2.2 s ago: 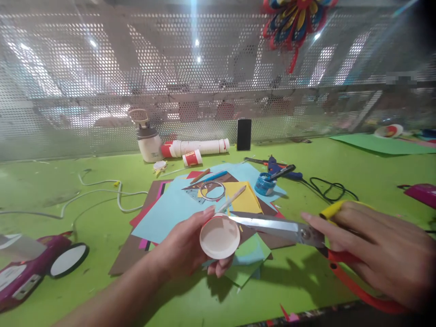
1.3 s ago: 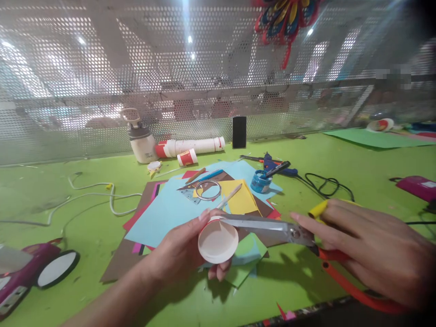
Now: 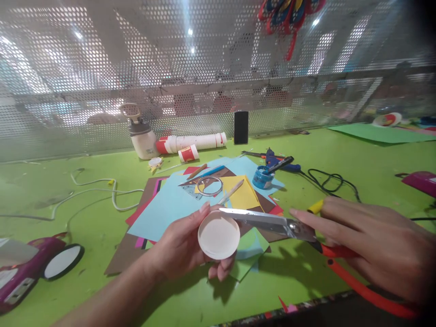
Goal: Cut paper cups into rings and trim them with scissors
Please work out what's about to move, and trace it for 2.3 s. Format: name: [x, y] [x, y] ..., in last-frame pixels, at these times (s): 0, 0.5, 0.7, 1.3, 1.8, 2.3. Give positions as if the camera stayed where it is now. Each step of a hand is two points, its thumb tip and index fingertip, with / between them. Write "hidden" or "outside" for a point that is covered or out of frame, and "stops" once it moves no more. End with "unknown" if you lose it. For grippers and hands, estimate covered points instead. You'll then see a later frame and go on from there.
white and red paper cup base: [219, 235] [217, 235] [217, 236] [217, 237] [217, 238] [212, 228]
large scissors with red and yellow handles: [300, 230] [299, 230] [299, 230] [299, 232] [305, 238] [313, 219]
left hand: [208, 203]/[234, 236] [211, 202]/[234, 241] [213, 204]/[234, 241] [212, 203]/[234, 246] [211, 204]/[238, 246] [208, 200]/[232, 232]
right hand: [330, 233]/[295, 214] [328, 238]/[295, 215] [329, 239]/[294, 218] [331, 236]/[292, 218] [341, 239]/[297, 225] [336, 231]/[306, 211]

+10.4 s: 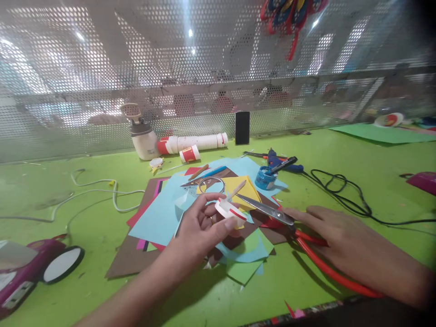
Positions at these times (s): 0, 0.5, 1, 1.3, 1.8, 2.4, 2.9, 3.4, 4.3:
white and red paper cup base: [230, 213] [225, 206] [219, 205] [221, 206] [222, 204] [225, 206] [227, 206] [231, 209] [221, 209]
large scissors with red and yellow handles: [285, 220] [269, 208] [270, 213] [272, 233] [272, 233] [272, 233] [272, 233] [272, 233] [269, 228]
left hand: [239, 215]/[226, 200] [233, 211]/[219, 193] [218, 203]/[223, 185] [217, 203]/[223, 185] [229, 207]/[230, 190] [235, 217]/[228, 191] [238, 218]/[226, 191] [212, 192]/[227, 193] [217, 199]/[221, 194]
right hand: [305, 231]/[283, 215] [285, 218]/[268, 203] [293, 224]/[274, 211] [251, 206]/[239, 201] [233, 217]/[221, 212] [236, 215]/[231, 219] [229, 213]/[236, 219] [243, 209]/[249, 215] [244, 216]/[235, 217]

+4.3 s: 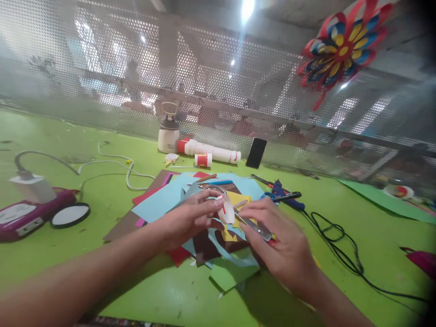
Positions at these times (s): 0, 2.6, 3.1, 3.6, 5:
white and red paper cup base: [226, 211] [221, 196] [228, 207] [229, 210] [227, 212]
large scissors with red and yellow handles: [267, 236] hidden [297, 283] [297, 287] [290, 290]
left hand: [226, 200]/[228, 198] [221, 204]/[226, 185] [222, 212]/[234, 194] [226, 219]/[237, 200] [220, 212]/[233, 198]

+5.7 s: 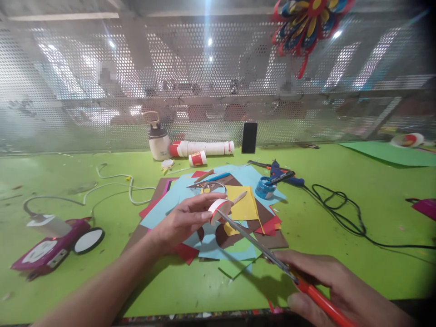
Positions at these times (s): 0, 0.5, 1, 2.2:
large scissors with red and yellow handles: [285, 269] [286, 270] [287, 271] [289, 277]
left hand: [213, 215]/[224, 197] [214, 217]/[225, 197] [215, 217]/[226, 199] [219, 221]/[227, 204]

